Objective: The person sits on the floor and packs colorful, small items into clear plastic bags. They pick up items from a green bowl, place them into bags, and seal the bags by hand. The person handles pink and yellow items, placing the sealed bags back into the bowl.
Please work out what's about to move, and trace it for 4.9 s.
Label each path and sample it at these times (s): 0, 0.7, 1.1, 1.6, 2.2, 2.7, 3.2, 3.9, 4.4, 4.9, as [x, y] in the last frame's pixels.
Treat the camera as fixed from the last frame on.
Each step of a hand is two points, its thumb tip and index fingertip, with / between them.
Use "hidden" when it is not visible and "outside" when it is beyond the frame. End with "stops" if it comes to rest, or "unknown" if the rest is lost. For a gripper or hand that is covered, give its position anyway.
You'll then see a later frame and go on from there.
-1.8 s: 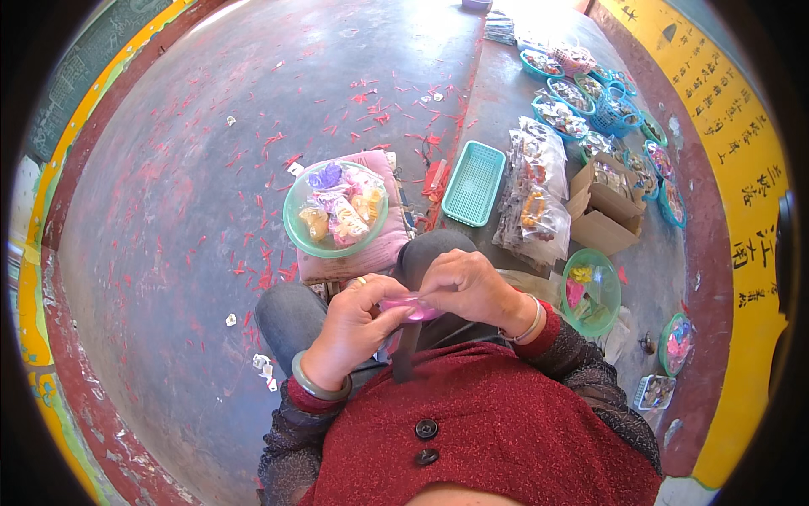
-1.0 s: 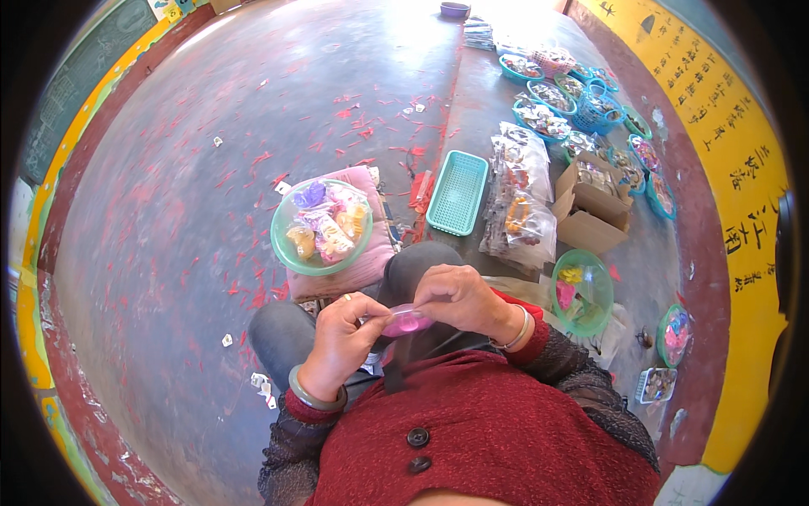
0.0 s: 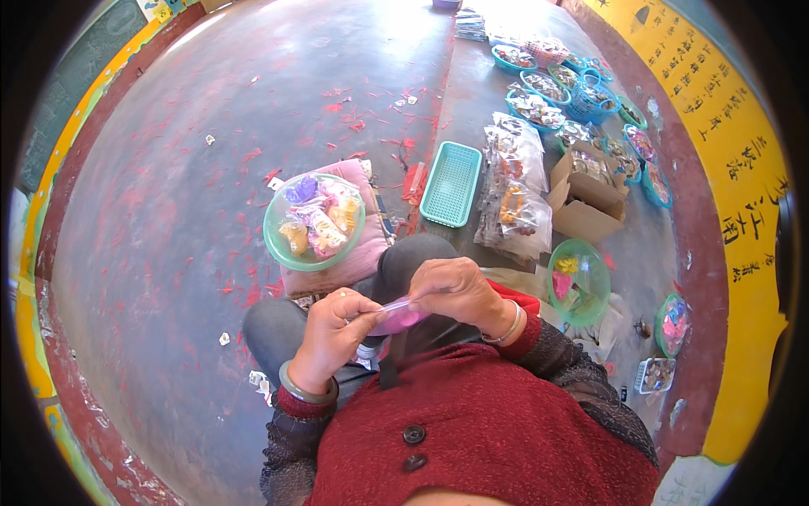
clear zip bag with pink hair clip: [399, 316] [400, 297] [393, 283] [403, 284] [408, 298] [415, 298] [416, 301] stops
left hand: [378, 317]/[378, 314] [358, 290]/[360, 289] [367, 276]/[371, 275] [360, 278]/[362, 273] [393, 291]/[394, 283] [398, 294]/[397, 287] [404, 298]/[402, 292] stops
right hand: [416, 304]/[415, 298] [425, 271]/[419, 266] [435, 261]/[426, 249] [439, 265]/[435, 264] [426, 284]/[426, 277] [426, 289]/[423, 278] [427, 287]/[422, 282] [422, 290]/[418, 284] [419, 288]/[417, 285] [416, 293]/[414, 288]

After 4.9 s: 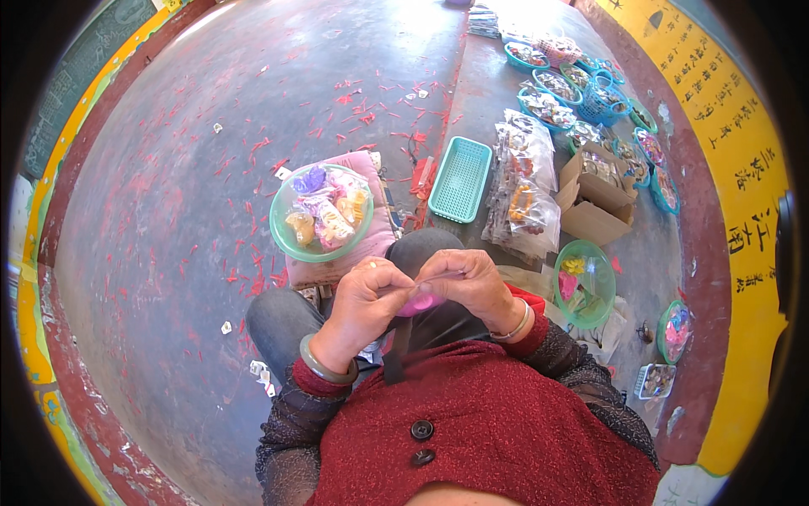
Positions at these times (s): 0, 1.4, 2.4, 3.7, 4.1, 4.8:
clear zip bag with pink hair clip: [420, 301] [444, 268] [443, 282] [437, 275] [438, 280] [393, 279]
left hand: [410, 296]/[411, 290] [420, 301]/[426, 300] [423, 319]/[428, 307] [413, 274]/[405, 266] [415, 276]/[419, 274] [387, 302]/[382, 255]
right hand: [424, 289]/[423, 283] [482, 310]/[479, 287] [464, 294]/[460, 286] [457, 256]/[460, 240] [459, 264]/[454, 257] [433, 278]/[412, 261]

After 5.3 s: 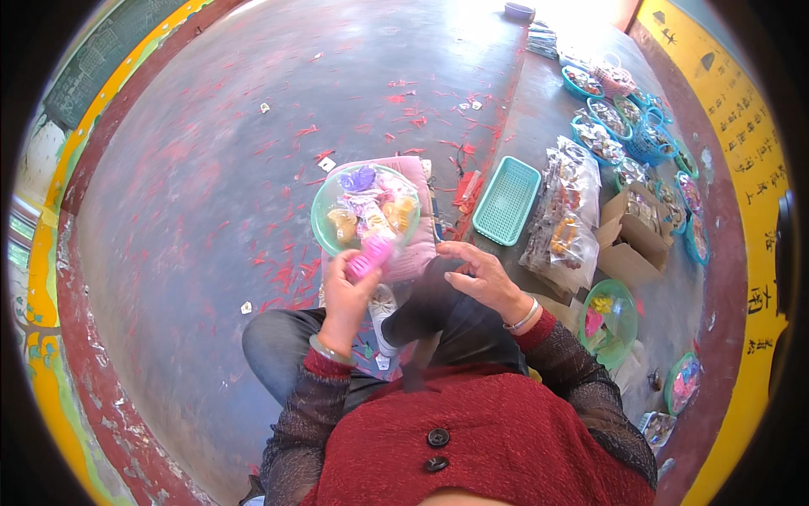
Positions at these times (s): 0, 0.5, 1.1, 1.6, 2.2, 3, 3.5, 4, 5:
clear zip bag with pink hair clip: [370, 258] [347, 230] [355, 231] stops
clear zip bag with pink hair clip: [593, 323] [593, 323] [593, 323] [593, 323] [593, 323] [583, 316] [642, 324] [522, 272] [455, 290]
left hand: [377, 271]/[361, 256] [362, 238]/[337, 233] [367, 248]/[343, 235] [362, 254]/[347, 240] [357, 240]/[341, 225] [365, 254]/[370, 245] [377, 256]/[385, 250] [408, 273]/[422, 268] [446, 310]/[456, 281]
right hand: [449, 275]/[440, 251] [456, 277]/[446, 266] [454, 281]/[446, 274] [455, 280]/[446, 276] [492, 286]/[487, 277] [579, 319]/[593, 321] [645, 330]/[645, 318] [535, 293]/[530, 246] [471, 253]/[468, 254]

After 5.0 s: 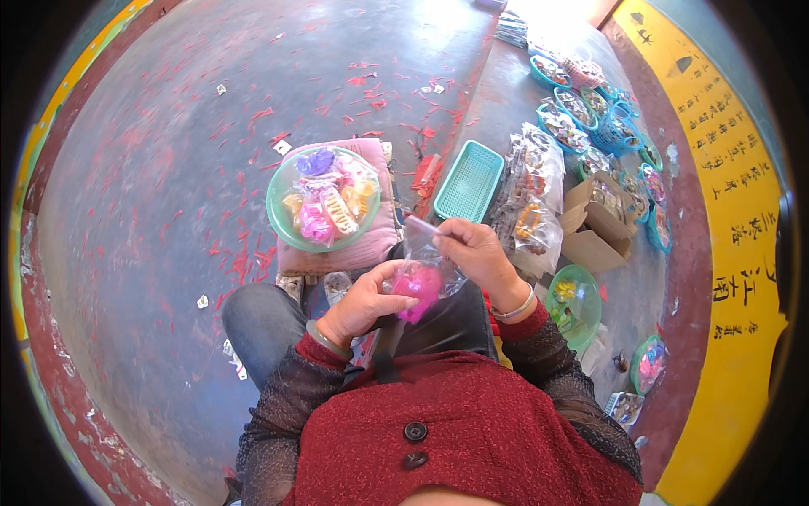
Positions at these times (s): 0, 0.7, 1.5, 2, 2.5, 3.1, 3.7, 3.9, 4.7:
clear zip bag with pink hair clip: [420, 278] [423, 275] [426, 285] [426, 292] [427, 305] [423, 306] [421, 306] [421, 308] [420, 288]
left hand: [413, 300]/[422, 268] [402, 292]/[417, 262] [401, 286]/[406, 286] [412, 288]/[425, 289] [413, 292]/[423, 291] [418, 294]/[428, 293] [417, 292]/[425, 293] [416, 294]/[427, 294] [402, 283]/[410, 285]
right hand: [437, 240]/[434, 241] [479, 237]/[472, 230] [444, 292]/[449, 292] [422, 307]/[428, 299] [434, 288]/[429, 294] [428, 293]/[431, 294] [429, 295]/[427, 294] [428, 298]/[428, 295] [464, 270]/[467, 265]

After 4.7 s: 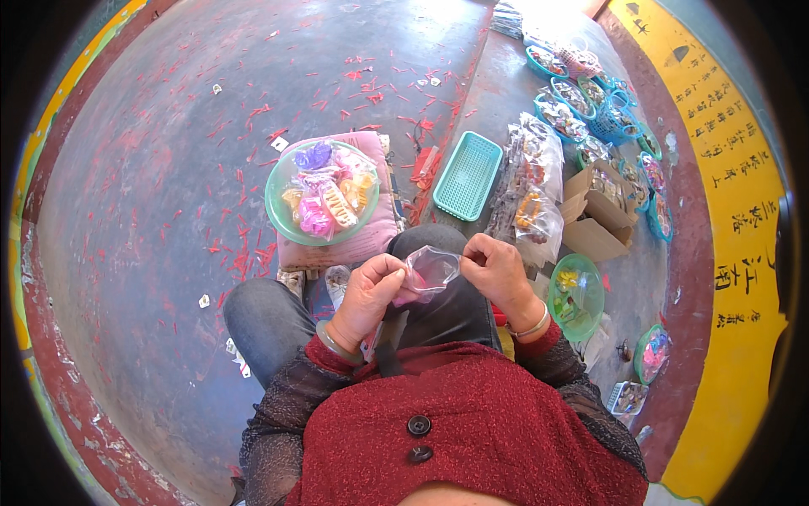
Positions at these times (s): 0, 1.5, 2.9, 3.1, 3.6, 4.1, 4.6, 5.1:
clear zip bag with pink hair clip: [421, 278] [432, 273] [432, 288] [434, 287] [437, 276] [434, 265] [428, 266] [423, 286]
left hand: [403, 273]/[411, 275] [404, 254]/[399, 246] [402, 260]/[406, 265] [394, 256]/[399, 264] [405, 261]/[405, 260] [418, 272]/[417, 257] [434, 285]/[435, 257] [392, 258]/[410, 256]
right hand: [466, 259]/[468, 254] [447, 292]/[448, 260] [442, 295]/[440, 267] [447, 292]/[444, 271] [451, 284]/[449, 266] [452, 276]/[450, 271] [451, 272]/[445, 271] [448, 285]/[438, 281]

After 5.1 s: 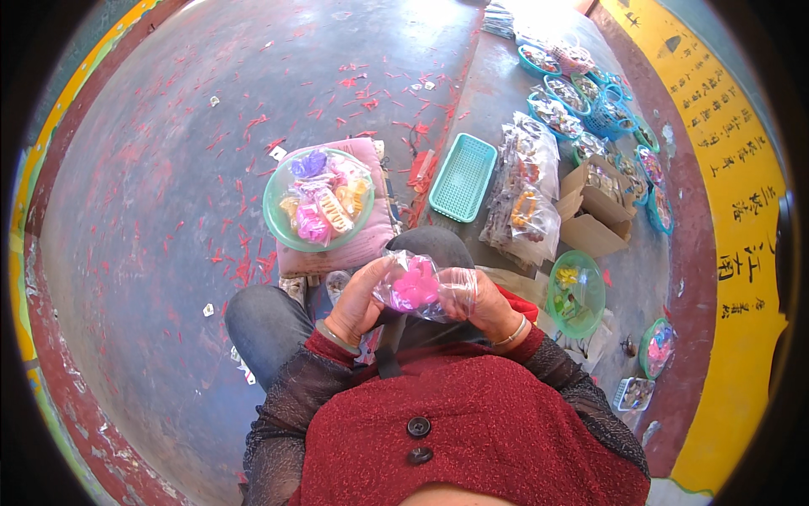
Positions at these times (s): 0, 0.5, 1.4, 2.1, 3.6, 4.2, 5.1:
clear zip bag with pink hair clip: [418, 287] [416, 290] [419, 292] [402, 258] [425, 286] [428, 301] [424, 307]
left hand: [387, 261]/[405, 258] [381, 257]/[403, 245] [398, 268]/[418, 266] [382, 259]/[390, 244] [397, 283]/[404, 275] [399, 288]/[406, 284] [415, 300]/[419, 296]
right hand: [443, 286]/[433, 283] [438, 291]/[427, 283] [457, 277]/[435, 277] [503, 227]/[491, 214] [456, 269]/[447, 261] [458, 285]/[456, 281] [437, 298]/[440, 292]

